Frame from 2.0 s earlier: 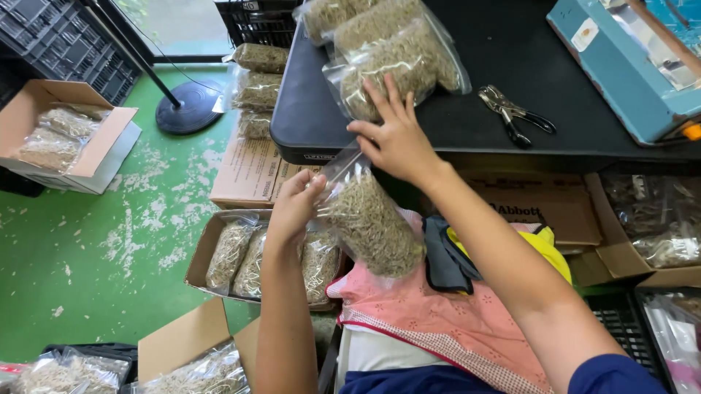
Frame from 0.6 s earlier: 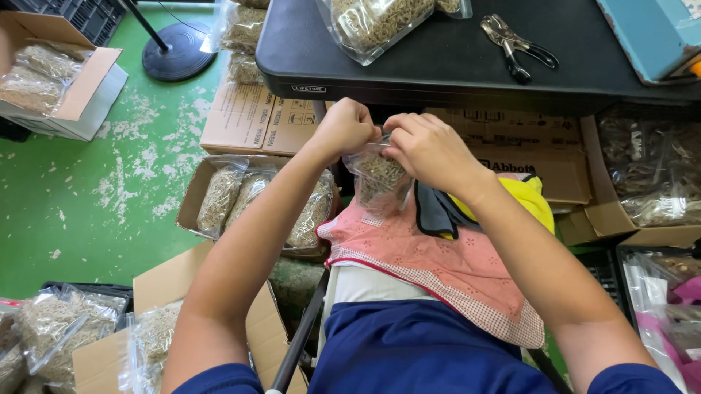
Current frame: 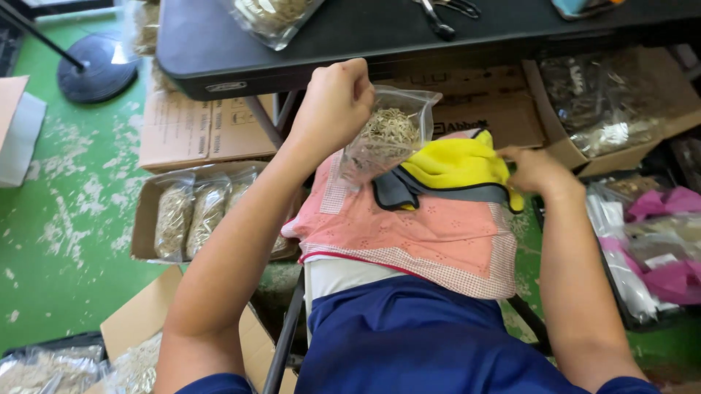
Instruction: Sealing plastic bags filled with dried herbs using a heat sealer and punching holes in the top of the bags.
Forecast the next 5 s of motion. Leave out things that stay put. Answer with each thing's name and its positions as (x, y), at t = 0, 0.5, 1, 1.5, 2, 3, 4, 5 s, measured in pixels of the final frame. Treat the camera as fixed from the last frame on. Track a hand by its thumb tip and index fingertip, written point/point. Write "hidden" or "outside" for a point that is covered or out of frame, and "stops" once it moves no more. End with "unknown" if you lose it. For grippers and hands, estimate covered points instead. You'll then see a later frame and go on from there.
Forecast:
clear plastic bag of dried herbs: (386, 136) (412, 129) (358, 160) (356, 168) (347, 163) (352, 174) (342, 167) (345, 159)
yellow and gray cloth: (451, 173) (506, 137) (400, 150) (397, 156) (398, 160) (399, 164) (397, 165) (454, 163)
left hand: (361, 92)/(357, 101) (386, 91)/(383, 100) (342, 100)/(352, 107) (360, 132)/(361, 132) (334, 122)/(335, 124) (348, 123)/(351, 111) (326, 136)/(325, 132) (304, 142)/(305, 140)
right hand: (518, 183)/(496, 154) (564, 136)/(558, 126) (366, 130)/(355, 105) (378, 130)/(351, 102) (392, 135)/(346, 100) (377, 139)/(356, 109) (381, 141)/(345, 111) (501, 145)/(475, 87)

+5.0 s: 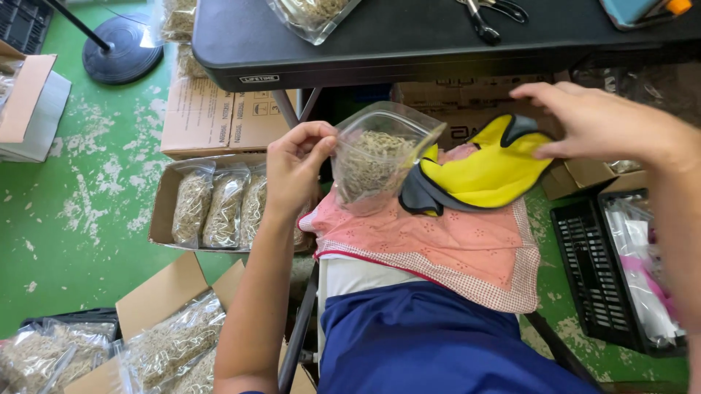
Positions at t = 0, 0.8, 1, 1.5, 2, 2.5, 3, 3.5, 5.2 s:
clear plastic bag of dried herbs: (375, 160) (358, 209) (364, 217) (362, 206) (361, 205) (363, 204) (365, 205) (365, 202) outside
blue heat sealer with lever arm: (644, 11) hidden hidden hidden hidden hidden hidden hidden outside
left hand: (335, 140)/(336, 137) (395, 222)/(399, 201) (382, 239)/(399, 200) (360, 250)/(395, 203) (364, 250)/(395, 198) (365, 246)/(397, 195) (370, 246)/(398, 195) (372, 241)/(398, 192) outside
right hand: (536, 156)/(514, 94) (398, 190)/(389, 179) (400, 193)/(389, 184) (395, 194)/(383, 185) (413, 226)/(403, 216) (400, 207)/(401, 203) (394, 188)/(402, 189) (384, 175)/(385, 173) outside

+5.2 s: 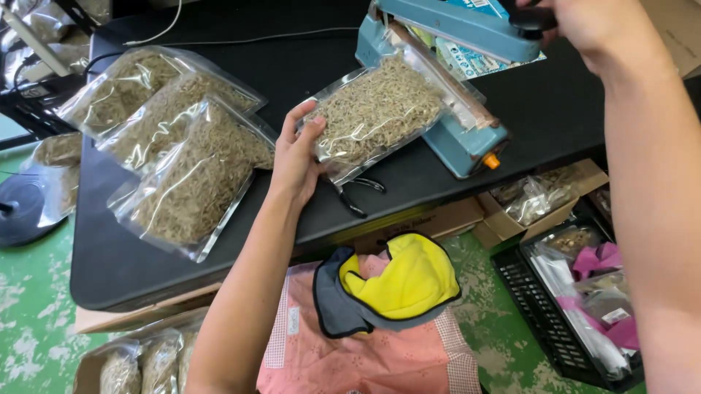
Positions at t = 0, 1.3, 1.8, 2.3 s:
right hand: outside (481, 76)/(508, 98) (483, 80)/(508, 103) (481, 81)/(503, 107)

